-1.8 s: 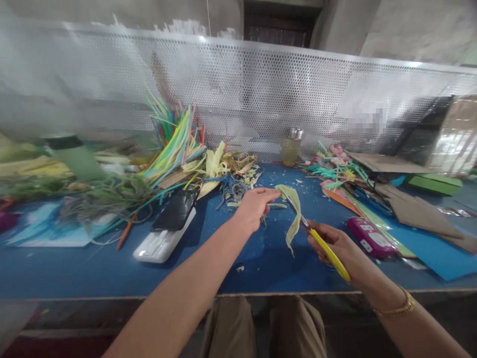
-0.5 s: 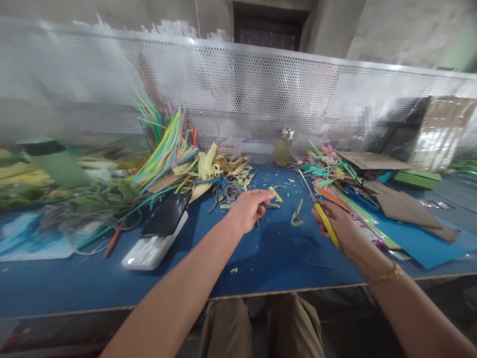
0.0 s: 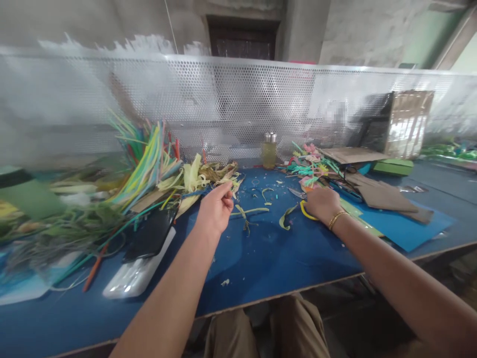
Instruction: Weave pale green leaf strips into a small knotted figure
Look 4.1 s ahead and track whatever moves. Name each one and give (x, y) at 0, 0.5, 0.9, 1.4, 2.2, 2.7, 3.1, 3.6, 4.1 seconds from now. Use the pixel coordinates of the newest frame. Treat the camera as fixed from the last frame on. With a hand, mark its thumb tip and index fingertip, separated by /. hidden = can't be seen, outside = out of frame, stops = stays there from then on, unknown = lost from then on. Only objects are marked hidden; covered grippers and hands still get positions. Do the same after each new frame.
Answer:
knotted leaf strip figure: (246, 214) (246, 214) (246, 214) (248, 211) (259, 189) (263, 189) (264, 193) stops
short pale green leaf piece: (236, 186) (250, 192) (248, 192) (242, 208) (256, 185) (258, 187) (260, 191) stops
left hand: (235, 185)/(231, 186) (254, 195)/(251, 199) (248, 196)/(241, 201) (250, 219)/(244, 222) (257, 197)/(252, 195) (259, 197)/(255, 196) (264, 201)/(257, 198) (257, 199)/(252, 200) (260, 197)/(255, 200)
right hand: (303, 202)/(308, 201) (254, 197)/(255, 200) (252, 196)/(253, 199) (253, 211)/(253, 214) (263, 190)/(263, 193) (261, 193)/(262, 197) (263, 195)/(264, 199) (262, 193)/(260, 194) (258, 193)/(260, 196)

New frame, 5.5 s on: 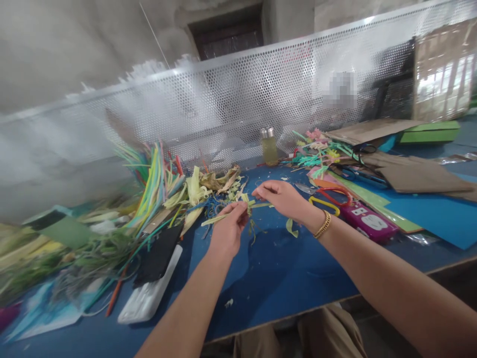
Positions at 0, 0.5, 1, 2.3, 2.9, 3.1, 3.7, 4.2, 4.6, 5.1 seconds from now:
knotted leaf strip figure: (248, 207) (248, 208) (251, 209) (252, 212) (250, 212) (252, 208) (251, 210) (255, 220) (257, 223) (257, 225)
left hand: (249, 203)/(244, 206) (250, 205)/(246, 208) (253, 206)/(251, 210) (255, 208)/(252, 213) (248, 204)/(249, 208) (252, 207)/(251, 208) (255, 208)/(252, 212) (259, 217)/(256, 221) (261, 221)/(254, 222) (261, 225)/(255, 226)
right hand: (256, 192)/(255, 200) (254, 205)/(257, 208) (253, 202)/(258, 208) (252, 203)/(255, 208) (254, 205)/(259, 209) (256, 201)/(260, 206) (255, 204)/(257, 207) (260, 218)/(256, 217) (263, 218)/(259, 220) (264, 221)/(261, 223)

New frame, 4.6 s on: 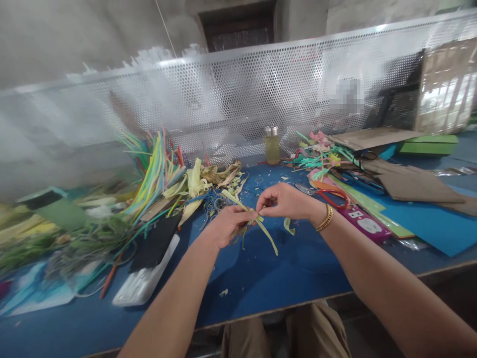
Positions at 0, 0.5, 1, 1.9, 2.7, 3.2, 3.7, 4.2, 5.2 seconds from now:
knotted leaf strip figure: (256, 218) (256, 220) (253, 214) (272, 252) (264, 291) (265, 297) (265, 301) (267, 299) (218, 275)
short pale green leaf piece: hidden hidden hidden (282, 247) (276, 295) (277, 307) (278, 314) (280, 311) (219, 297)
left hand: (261, 216)/(253, 217) (261, 220)/(255, 221) (257, 212)/(253, 215) (274, 255)/(275, 247) (265, 302)/(273, 290) (265, 317)/(275, 300) (267, 317)/(272, 307) (270, 315)/(275, 304) (208, 301)/(218, 287)
right hand: (263, 214)/(259, 215) (264, 216)/(260, 218) (254, 205)/(261, 210) (253, 191)/(261, 200) (236, 177)/(239, 180) (231, 208)/(227, 206) (229, 190)/(231, 192) (239, 186)/(241, 184) (246, 203)/(246, 203)

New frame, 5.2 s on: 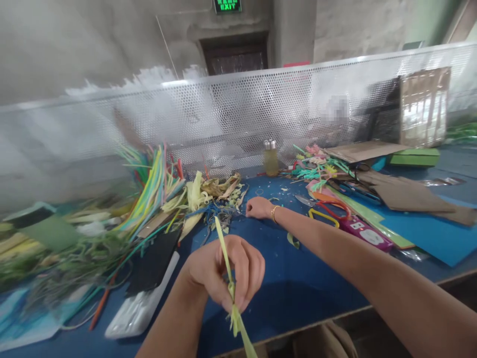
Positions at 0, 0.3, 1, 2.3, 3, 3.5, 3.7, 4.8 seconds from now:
knotted leaf strip figure: (233, 296) (233, 229) (233, 217) (239, 217) (246, 219) (247, 219) (247, 222) (253, 218)
short pale green leaf piece: (236, 320) hidden hidden (238, 205) (246, 209) hidden hidden (255, 209)
thin grey string: (247, 213) (263, 203) (295, 183) (247, 204) (251, 212) (249, 226) (248, 227) (247, 231)
left hand: (227, 326)/(231, 309) (234, 231)/(233, 232) (238, 216)/(233, 216) (242, 215)/(235, 216) (249, 219)/(242, 219) (250, 217)/(244, 216) (252, 220)/(247, 221) (253, 218)/(248, 213)
right hand: (248, 216)/(248, 216) (257, 197)/(257, 199) (292, 178)/(293, 182) (256, 200)/(249, 205) (256, 207)/(253, 208) (257, 212)/(258, 218) (256, 215)/(256, 220) (259, 219)/(261, 220)

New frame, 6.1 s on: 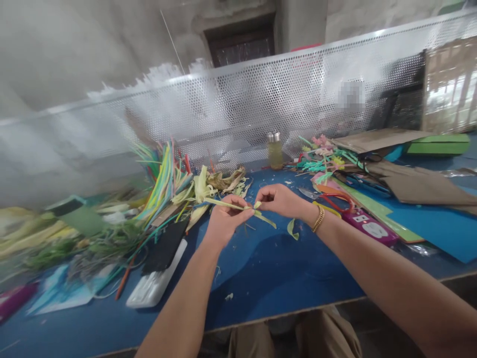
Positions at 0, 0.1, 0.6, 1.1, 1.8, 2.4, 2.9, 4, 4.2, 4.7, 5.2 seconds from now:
knotted leaf strip figure: (254, 211) (252, 208) (244, 206) (250, 216) (248, 206) (248, 207) (248, 206) (255, 221) (257, 224) (256, 229) (253, 226)
thin grey string: (248, 223) (247, 221) (248, 218) (251, 215) (249, 218) (249, 216) (250, 205) (254, 216) (259, 217) (256, 222) (252, 220)
left hand: (255, 212)/(248, 207) (252, 209)/(246, 201) (246, 202)/(243, 200) (256, 218)/(253, 217) (250, 205)/(246, 201) (249, 203)/(245, 201) (252, 204)/(248, 201) (254, 214)/(248, 219) (262, 220)/(256, 225) (258, 228)/(254, 226) (257, 225)/(250, 222)
right hand: (255, 207)/(259, 209) (257, 209)/(258, 210) (255, 207)/(255, 211) (253, 208)/(255, 211) (255, 207)/(257, 210) (260, 199)/(256, 202) (253, 205)/(254, 208) (261, 220)/(261, 221) (263, 221)/(260, 223) (258, 227)/(259, 226) (257, 217)/(256, 219)

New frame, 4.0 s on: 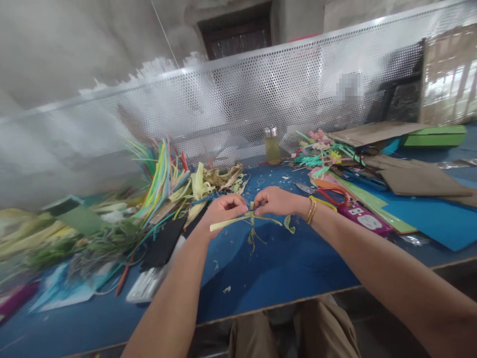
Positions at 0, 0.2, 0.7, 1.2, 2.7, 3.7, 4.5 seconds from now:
knotted leaf strip figure: (251, 216) (254, 219) (253, 224) (250, 222) (254, 229) (251, 228) (255, 226)
thin grey string: (250, 211) (256, 212) (253, 217) (249, 215) (250, 212) (248, 220) (251, 215)
left hand: (250, 209)/(244, 214) (258, 215)/(252, 220) (255, 223)/(251, 222) (254, 220)/(247, 218) (256, 222)/(249, 223) (252, 221)/(244, 221) (254, 222)/(250, 218)
right hand: (257, 215)/(258, 217) (259, 216)/(257, 218) (255, 222)/(256, 221) (254, 212)/(253, 214) (254, 202)/(253, 201) (253, 219)/(253, 221) (257, 218)/(256, 219)

